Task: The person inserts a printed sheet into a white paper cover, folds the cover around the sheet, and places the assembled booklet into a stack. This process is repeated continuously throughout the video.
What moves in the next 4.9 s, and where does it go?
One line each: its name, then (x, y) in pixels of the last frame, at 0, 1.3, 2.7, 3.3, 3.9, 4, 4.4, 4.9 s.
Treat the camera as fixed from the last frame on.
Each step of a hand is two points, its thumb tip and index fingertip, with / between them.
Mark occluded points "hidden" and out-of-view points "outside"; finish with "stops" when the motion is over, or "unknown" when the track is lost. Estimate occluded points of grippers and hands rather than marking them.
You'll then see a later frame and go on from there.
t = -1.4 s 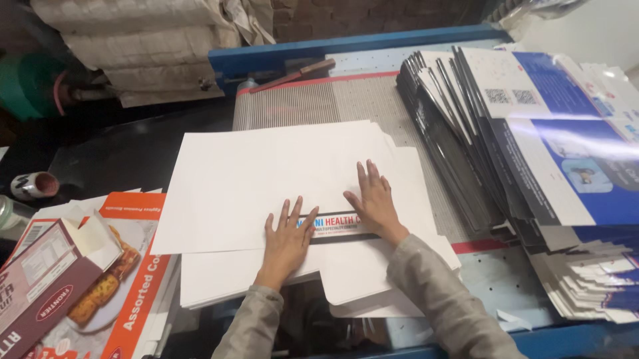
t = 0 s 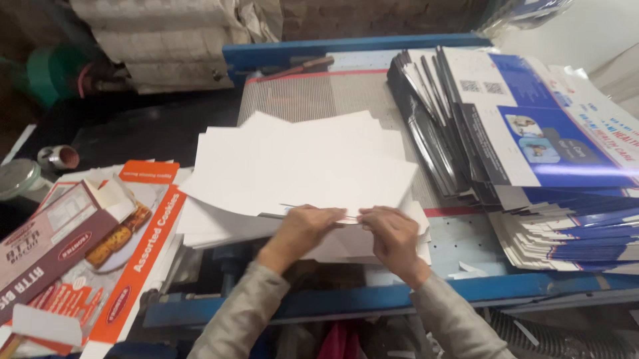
printed health care folder sheet: (300, 170) (566, 118) (445, 103) stops
printed health care folder sheet: (222, 225) (222, 225) (289, 173) (318, 147) (317, 137) (314, 137) stops
left hand: (334, 221)/(341, 212) (334, 272)/(339, 208) (327, 191)/(316, 171) (273, 177)/(267, 157) (277, 210)/(271, 200) (277, 216)/(265, 201) (277, 231)/(280, 198) (281, 202)/(281, 198)
right hand: (373, 217)/(365, 218) (518, 196)/(504, 164) (381, 199)/(384, 196) (367, 223)/(361, 216) (281, 208)/(287, 200) (281, 210)/(289, 200) (288, 208)/(290, 203) (283, 198)/(281, 191)

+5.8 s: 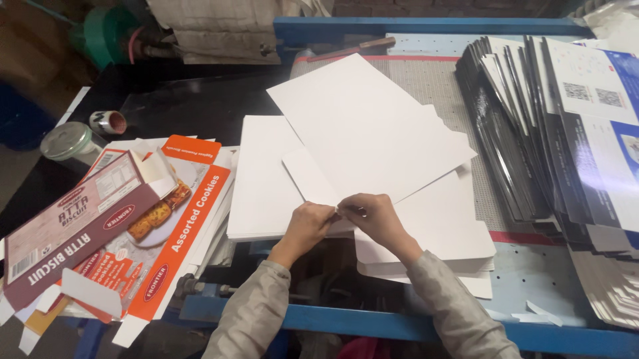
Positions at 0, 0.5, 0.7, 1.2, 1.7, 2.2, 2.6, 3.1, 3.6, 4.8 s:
printed health care folder sheet: (364, 135) (366, 133) (367, 135) (389, 158) (344, 170) (347, 162) (341, 154) (342, 159) (364, 201) outside
left hand: (337, 215)/(337, 214) (336, 216)/(332, 218) (339, 213)/(337, 210) (396, 221)/(387, 221) (359, 204)/(343, 179) (368, 222)/(370, 187) (369, 206)/(371, 182) (344, 200)/(344, 178) (376, 255)/(391, 244) (411, 284)/(415, 214)
right hand: (341, 211)/(339, 207) (338, 215)/(348, 211) (392, 238)/(396, 233) (408, 226)/(411, 220) (439, 222)/(445, 224) (338, 212)/(340, 181) (392, 186)/(412, 153) (384, 242)/(392, 200) (407, 277)/(415, 258) (632, 236)/(615, 207)

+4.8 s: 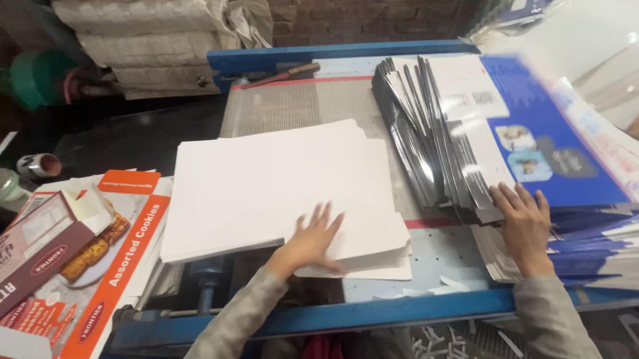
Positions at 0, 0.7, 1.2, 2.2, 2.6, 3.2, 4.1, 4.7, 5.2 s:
printed health care folder sheet: (529, 135) (426, 124) stops
printed health care folder sheet: (285, 191) (276, 187) (274, 178) (272, 160) (313, 149) (304, 136) (296, 143) (288, 138) (290, 140)
left hand: (340, 278)/(340, 214) (314, 262)/(309, 226) (298, 192)/(290, 197) (275, 208)/(271, 196) (268, 207)/(264, 185) (268, 224)/(252, 204) (266, 225)/(272, 215) (270, 223)/(273, 218) (273, 223)/(273, 222)
right hand: (508, 208)/(491, 186) (392, 233)/(379, 222) (369, 186)/(375, 189) (382, 203)/(380, 199) (300, 240)/(292, 235) (280, 211)/(287, 204) (266, 218)/(264, 215) (272, 216)/(269, 214) (272, 221)/(276, 215)

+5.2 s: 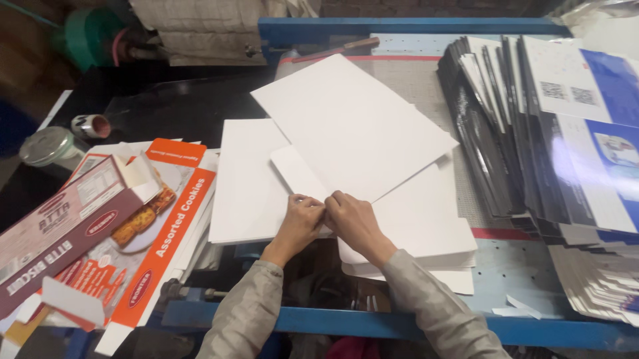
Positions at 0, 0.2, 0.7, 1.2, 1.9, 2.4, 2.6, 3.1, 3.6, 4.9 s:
printed health care folder sheet: (349, 130) (342, 137) (351, 141) (344, 134) (347, 148) (317, 161) (324, 163) (309, 147) (314, 151) (297, 156)
left hand: (324, 217)/(325, 216) (326, 217)/(323, 213) (341, 220)/(339, 217) (332, 221)/(330, 219) (364, 213)/(360, 211) (394, 222)/(388, 210) (338, 204)/(324, 191) (345, 192)/(346, 172) (348, 201)/(349, 181) (357, 197)/(348, 174)
right hand: (326, 216)/(331, 210) (349, 209)/(354, 202) (346, 218)/(344, 213) (331, 223)/(338, 214) (380, 218)/(383, 213) (412, 216)/(416, 213) (424, 219)/(430, 219) (379, 185)/(376, 161) unknown

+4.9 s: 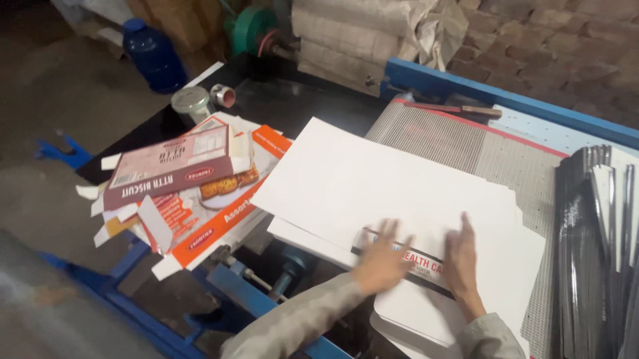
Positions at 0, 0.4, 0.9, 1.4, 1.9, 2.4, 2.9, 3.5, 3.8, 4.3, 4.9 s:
printed health care folder sheet: (374, 199) (376, 195) (394, 232) (405, 254) outside outside outside outside stops
printed health care folder sheet: (308, 242) (308, 242) (308, 242) (308, 242) (308, 242) (308, 242) (308, 242) (399, 244) (393, 226) (362, 202) (372, 203)
left hand: (413, 266)/(414, 238) (408, 244)/(411, 224) (367, 246)/(365, 219) (440, 312)/(432, 311) (395, 213)/(404, 198) (578, 218)/(588, 176) outside/(405, 294) (389, 339)/(393, 294) (392, 260)/(381, 259) (397, 237)/(393, 215) (339, 226)/(338, 221)
right hand: (448, 234)/(464, 215) (456, 236)/(468, 219) (419, 336)/(428, 296) (463, 329)/(456, 312) outside unknown

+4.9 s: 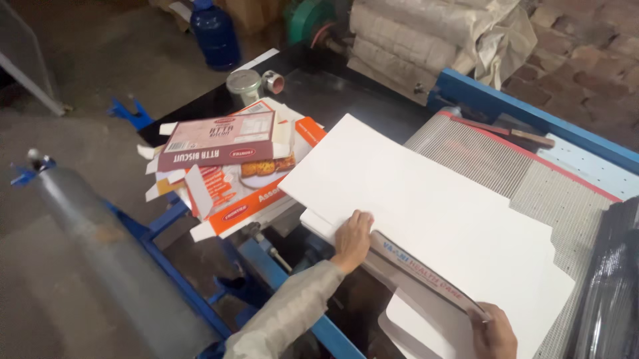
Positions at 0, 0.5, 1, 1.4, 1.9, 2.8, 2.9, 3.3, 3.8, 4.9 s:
printed health care folder sheet: (409, 204) (497, 219) (486, 208) (489, 206) (472, 194) (459, 190) (457, 190) (457, 190) (439, 206) (469, 220)
left hand: (372, 221)/(371, 216) (382, 216)/(380, 203) (389, 250)/(384, 226) (386, 253)/(399, 235) (393, 247)/(396, 242) (392, 247)/(395, 244) (393, 246)/(394, 243) (395, 241)/(392, 233) (424, 273)/(413, 271) (456, 293)/(473, 268)
right hand: (472, 309)/(473, 301) (407, 266)/(397, 252) (402, 250)/(408, 244) (414, 253)/(414, 252) (403, 245)/(402, 240) (400, 242)/(399, 239) (397, 244)/(398, 240) (413, 292)/(416, 287) (431, 277)/(431, 272) (419, 271)/(426, 245)

